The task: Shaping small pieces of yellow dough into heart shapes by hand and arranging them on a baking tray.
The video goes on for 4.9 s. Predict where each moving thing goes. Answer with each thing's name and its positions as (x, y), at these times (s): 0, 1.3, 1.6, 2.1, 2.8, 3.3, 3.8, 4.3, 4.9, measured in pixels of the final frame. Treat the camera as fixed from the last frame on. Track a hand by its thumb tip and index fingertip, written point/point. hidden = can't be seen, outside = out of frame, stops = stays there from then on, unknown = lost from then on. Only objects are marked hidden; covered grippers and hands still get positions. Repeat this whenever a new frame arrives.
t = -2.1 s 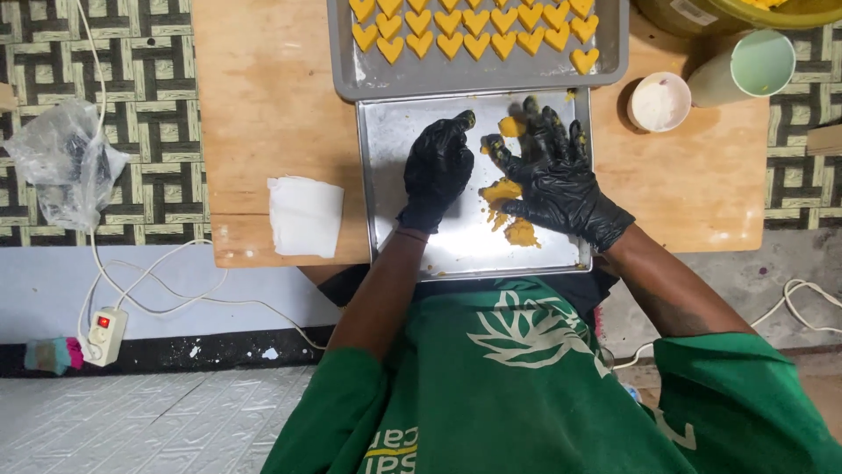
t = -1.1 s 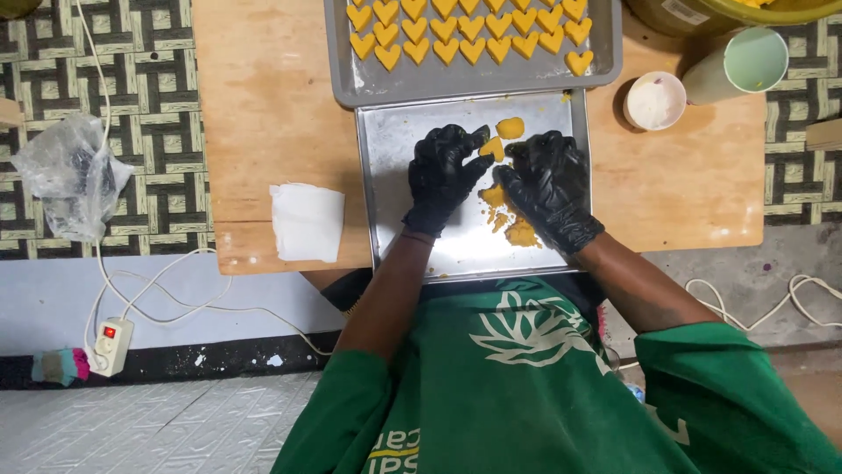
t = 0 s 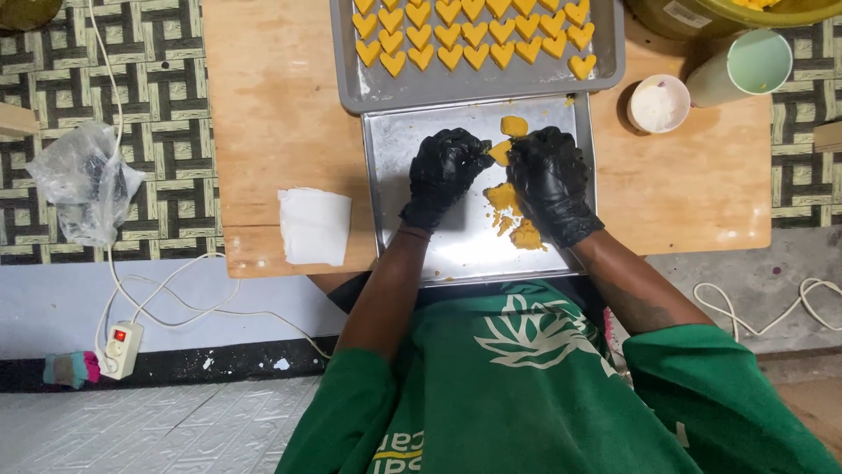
left hand: (486, 155)/(479, 148) (493, 164)/(493, 134) (486, 151)/(475, 138) (490, 145)/(485, 141) (506, 164)/(490, 134) (500, 144)/(490, 129) (504, 155)/(486, 136) (510, 158)/(492, 143) (501, 161)/(490, 144)
right hand: (509, 158)/(517, 146) (510, 165)/(517, 146) (503, 179)/(513, 156) (492, 161)/(511, 149) (509, 157)/(519, 134) (505, 149)/(516, 136) (512, 150)/(527, 135) (523, 157)/(529, 145) (508, 154)/(515, 142)

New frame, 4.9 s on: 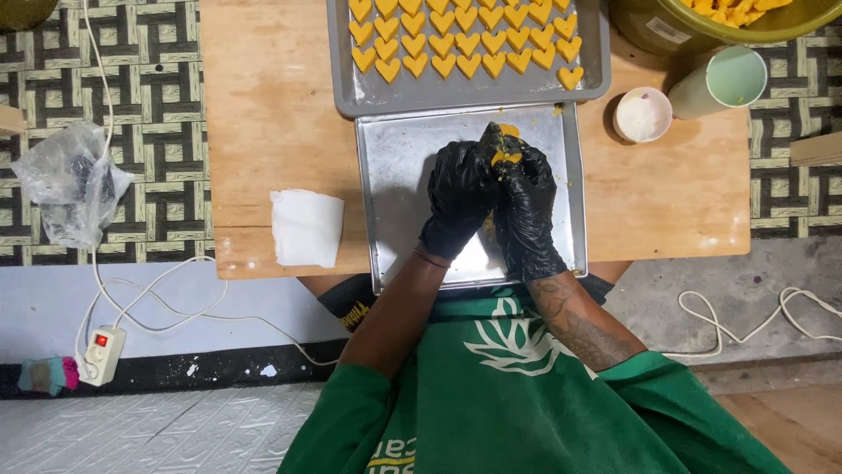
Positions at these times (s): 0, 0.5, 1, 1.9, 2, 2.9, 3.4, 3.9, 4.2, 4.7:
yellow dough heart: (505, 158) (511, 159) (515, 158) hidden hidden (520, 154) (521, 156) (521, 153) (517, 145) (509, 144)
left hand: (493, 166)/(483, 149) (495, 165)/(484, 149) (501, 163)/(489, 155) (521, 163)/(494, 143) (521, 167)/(489, 143) (518, 178)/(508, 151) (517, 185)/(510, 152) (505, 180)/(491, 159) (515, 176)/(484, 156) (495, 171)/(483, 160)
right hand: (501, 157)/(507, 145) (502, 151)/(508, 142) (501, 154)/(510, 140) (522, 154)/(539, 143) (520, 154)/(536, 142) (521, 152)/(538, 136) (512, 155)/(521, 143) (509, 149)/(517, 137) (520, 147)/(524, 133) (522, 142)/(522, 128)

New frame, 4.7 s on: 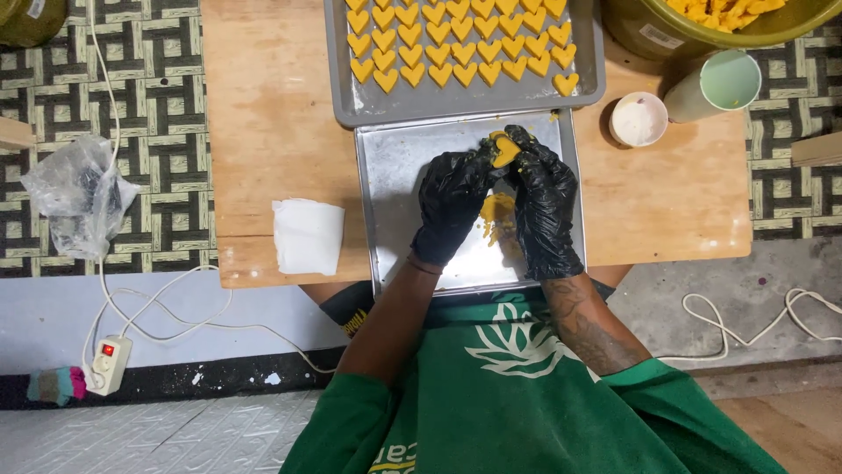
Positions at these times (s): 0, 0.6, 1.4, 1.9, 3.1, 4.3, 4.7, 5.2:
left hand: (493, 178)/(480, 167) (507, 175)/(495, 148) (507, 178)/(501, 162) (508, 176)/(505, 155) (515, 175)/(496, 154) (496, 156)/(496, 132) (502, 159)/(493, 136) (500, 172)/(494, 144)
right hand: (517, 149)/(516, 136) (502, 162)/(515, 136) (503, 167)/(508, 142) (518, 153)/(518, 142) (504, 160)/(528, 138) (507, 156)/(528, 138) (508, 160)/(522, 142) (499, 161)/(512, 142)

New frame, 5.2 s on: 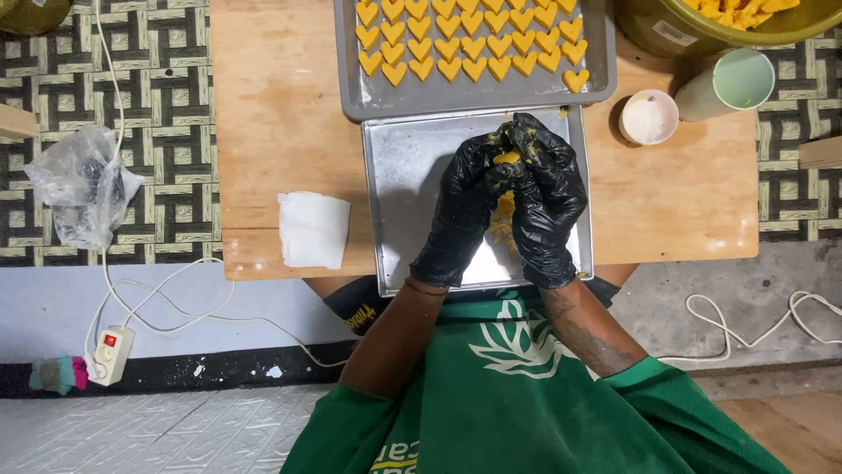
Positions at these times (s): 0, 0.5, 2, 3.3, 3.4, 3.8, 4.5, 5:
left hand: (511, 167)/(505, 139) (515, 171)/(502, 140) (523, 177)/(491, 128) (536, 182)/(495, 137) (538, 180)/(494, 133) (534, 172)/(489, 131) (518, 177)/(496, 129) (517, 184)/(495, 142)
right hand: (511, 156)/(526, 137) (515, 160)/(543, 134) (538, 144)/(505, 144) (539, 139)/(498, 143) (539, 147)/(497, 143) (540, 137)/(490, 156) (503, 166)/(515, 146) (520, 161)/(520, 150)

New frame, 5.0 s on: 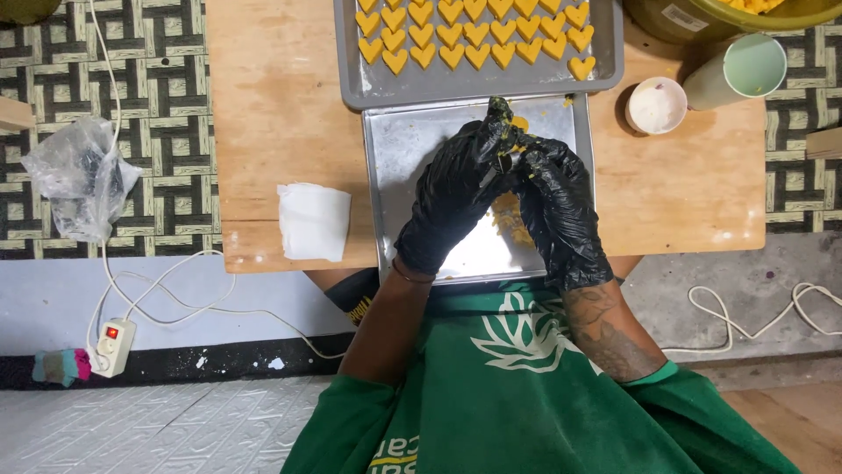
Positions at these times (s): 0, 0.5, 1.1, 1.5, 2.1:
right hand: (526, 151)/(526, 141) (547, 152)/(537, 133) (513, 154)/(512, 138) (508, 149)/(509, 134) (529, 145)/(518, 132)

